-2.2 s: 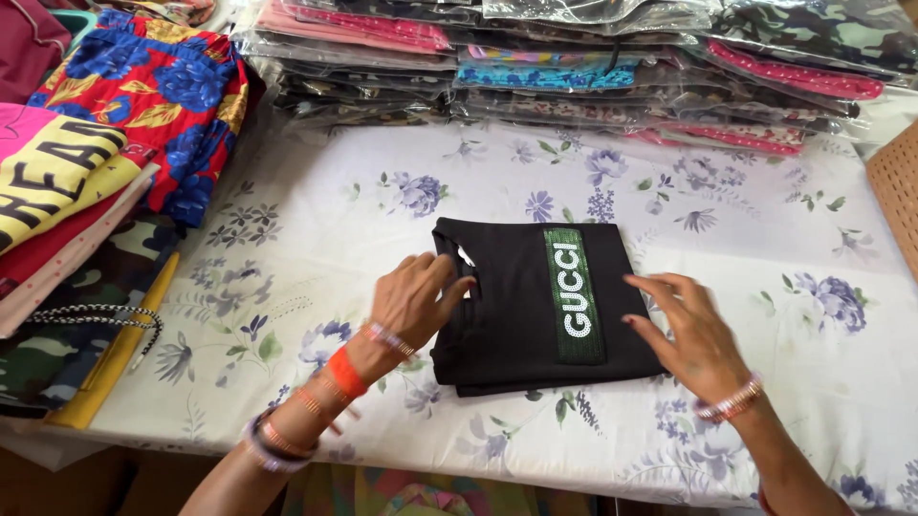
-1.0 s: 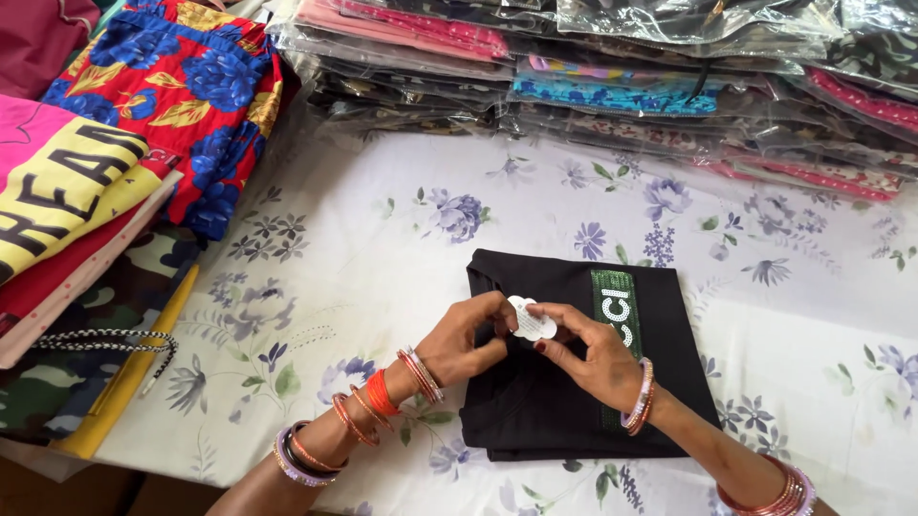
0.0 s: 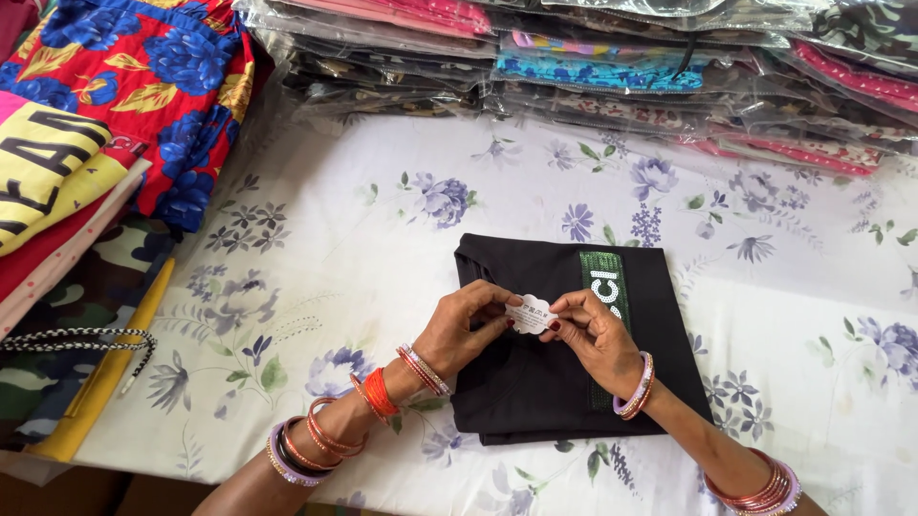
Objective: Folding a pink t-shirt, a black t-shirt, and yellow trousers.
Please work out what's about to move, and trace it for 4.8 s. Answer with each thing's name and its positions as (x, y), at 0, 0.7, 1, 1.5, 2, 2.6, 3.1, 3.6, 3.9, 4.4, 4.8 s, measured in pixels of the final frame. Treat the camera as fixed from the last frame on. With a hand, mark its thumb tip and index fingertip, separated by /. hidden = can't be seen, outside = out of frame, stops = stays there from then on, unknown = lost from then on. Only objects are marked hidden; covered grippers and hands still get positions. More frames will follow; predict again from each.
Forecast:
left hand: (505, 324)/(518, 302) (516, 336)/(524, 300) (513, 324)/(525, 287) (532, 363)/(514, 283) (537, 389)/(512, 293) (561, 488)/(578, 395) outside/(604, 436) (476, 360)/(433, 348) (516, 376)/(468, 356) (518, 367)/(466, 298) (506, 361)/(481, 293)
right hand: (554, 326)/(555, 312) (558, 325)/(544, 299) (546, 293)/(547, 292) (554, 323)/(557, 265) (635, 307)/(645, 257) (659, 392)/(672, 332) (683, 428)/(690, 368) (672, 355)/(696, 332) (652, 350)/(683, 332) (659, 348)/(681, 317) (653, 352)/(666, 301)

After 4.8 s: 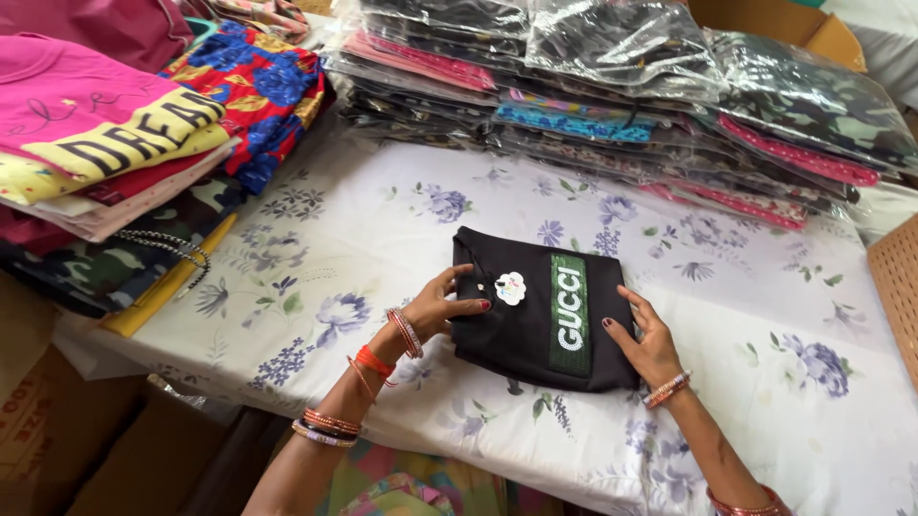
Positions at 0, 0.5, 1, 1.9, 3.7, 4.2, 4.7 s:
black GUCCI t-shirt: (542, 311) (546, 312) (473, 256) (102, 98) (74, 111) stops
left hand: (484, 307)/(472, 266) (495, 321)/(475, 263) (401, 238)/(413, 189) outside outside outside outside
right hand: (606, 325)/(619, 289) (603, 310)/(611, 276) (527, 247)/(529, 207) (191, 156)/(198, 115) unknown

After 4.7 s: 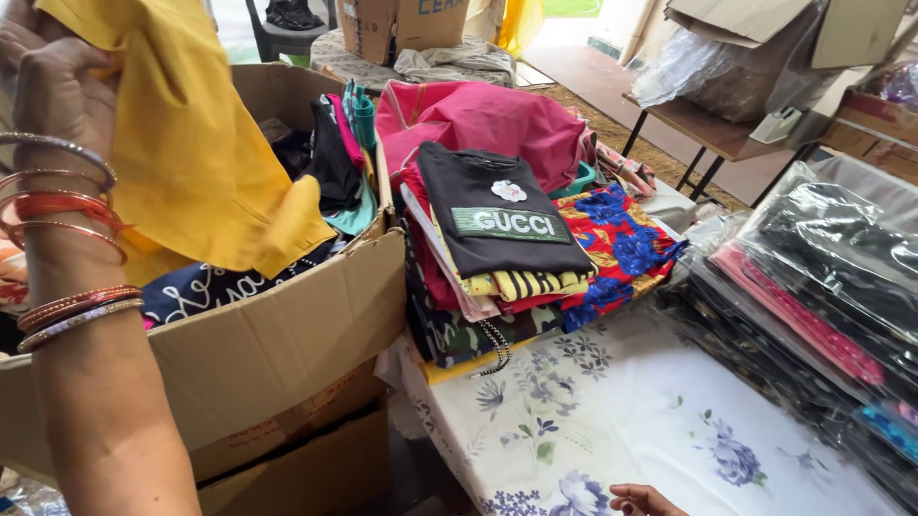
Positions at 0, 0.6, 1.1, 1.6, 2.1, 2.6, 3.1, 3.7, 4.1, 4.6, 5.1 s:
yellow cargo trousers: (194, 151) (461, 137) outside outside (818, 459) (745, 478) (800, 509) outside outside outside outside
left hand: (93, 49)/(85, 6) (387, 39)/(398, 22) outside outside (880, 303)/outside (659, 492)/(707, 430) (655, 414)/(677, 411) outside (637, 474)/(630, 438) (632, 470)/(661, 449) (627, 462)/(639, 410)
right hand: (626, 502)/(614, 491) outside/(587, 489) outside outside outside outside outside outside outside outside outside

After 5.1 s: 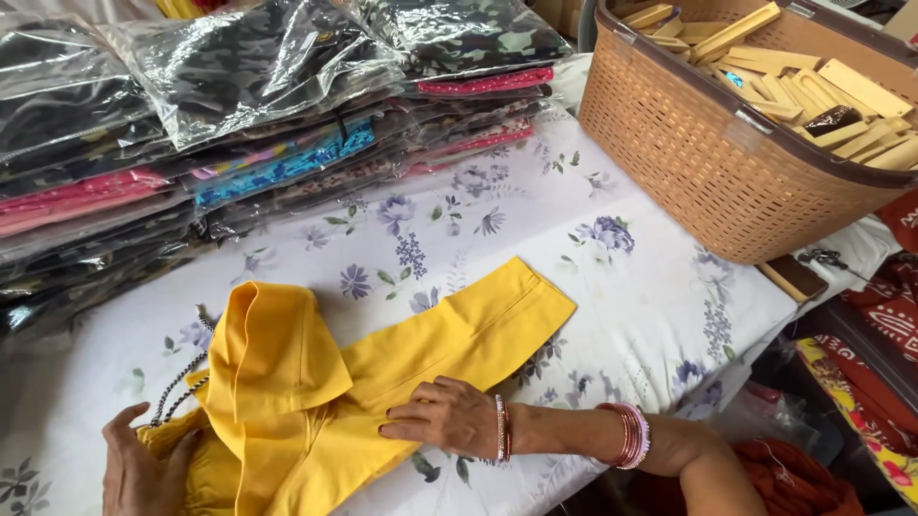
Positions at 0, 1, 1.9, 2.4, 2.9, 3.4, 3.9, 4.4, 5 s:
yellow cargo trousers: (344, 387) (343, 396) (341, 443) (353, 426) (336, 412) (398, 416) (400, 408) (404, 417) (393, 374)
left hand: (198, 437)/(131, 410) outside (178, 499)/(149, 474) (210, 482)/(185, 454) (213, 473)/(161, 447) (201, 467)/(143, 443) (196, 471)/(180, 443) (161, 479)/(159, 464) (171, 430)/(155, 395)
right hand: (425, 433)/(384, 428) (515, 282)/(531, 242) (496, 305)/(486, 282) (292, 412)/(256, 334) (353, 279)/(333, 245) (559, 255)/(553, 230) (492, 303)/(481, 280) (508, 302)/(505, 279) (515, 253)/(513, 237)

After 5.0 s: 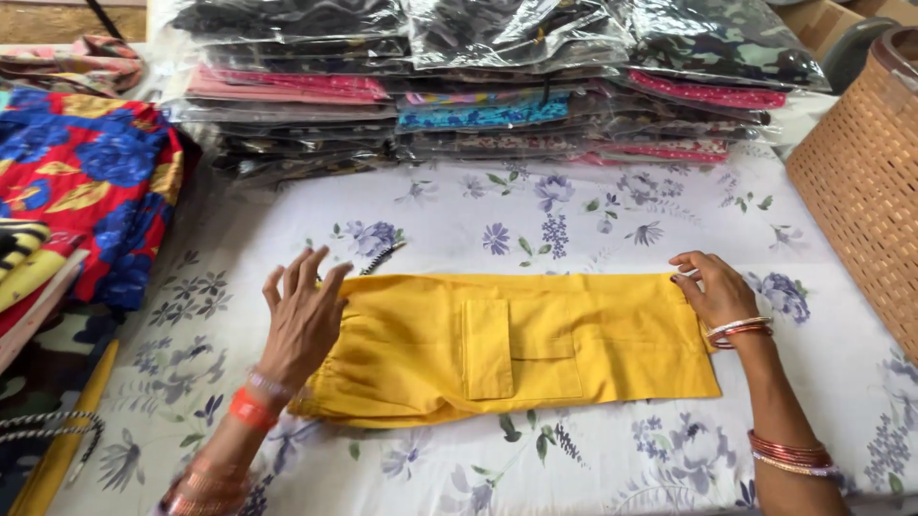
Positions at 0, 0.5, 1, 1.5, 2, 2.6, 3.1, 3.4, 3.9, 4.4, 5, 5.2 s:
yellow cargo trousers: (502, 344) (504, 341) (508, 343) (515, 331) (509, 336) (524, 320) (509, 327) (507, 339) (506, 351) stops
left hand: (342, 301)/(344, 268) (347, 438)/(339, 419) (372, 287)/(363, 284) (373, 301)/(365, 281) (375, 434)/(378, 410) (361, 359)/(354, 355) (308, 389)/(346, 362) (307, 405)/(348, 392) (362, 421)/(356, 400) (490, 425)/(489, 357) (499, 450)/(519, 389) (504, 459)/(513, 385)
right hand: (675, 279)/(678, 262) (662, 322)/(669, 297) (694, 282)/(695, 274) (688, 309)/(699, 257) (693, 313)/(699, 272) (590, 386)/(595, 322) (718, 330)/(689, 311) (711, 351)/(684, 331) (723, 368)/(682, 336) (595, 378)/(592, 328) (580, 431)/(566, 366) (560, 460)/(541, 393)

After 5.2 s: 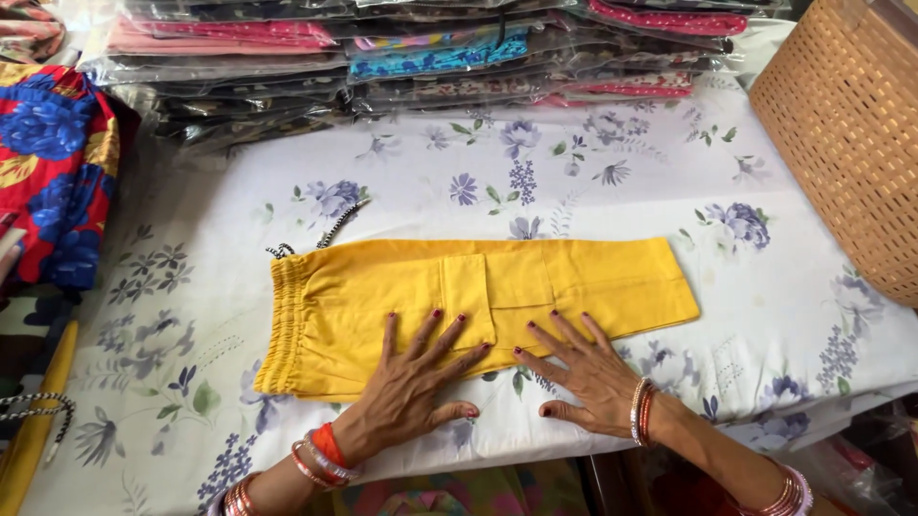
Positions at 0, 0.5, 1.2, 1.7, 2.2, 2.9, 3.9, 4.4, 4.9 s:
yellow cargo trousers: (470, 308) (470, 308) (480, 317) (482, 321) (480, 324) (480, 324) (477, 256) (479, 315) (479, 315)
left hand: (482, 416)/(488, 344) (467, 372)/(455, 343) (346, 257)/(328, 248) (332, 270)/(311, 232) (330, 286)/(306, 281) (308, 291)/(302, 278) (292, 317)/(287, 298) (297, 401)/(297, 354) (458, 344)/(451, 288)
right hand: (538, 413)/(517, 351) (537, 383)/(523, 349) (630, 255)/(633, 221) (632, 262)/(634, 236) (631, 271)/(633, 242) (649, 271)/(649, 255) (679, 252)/(674, 246) (733, 300)/(690, 289) (519, 327)/(509, 275)

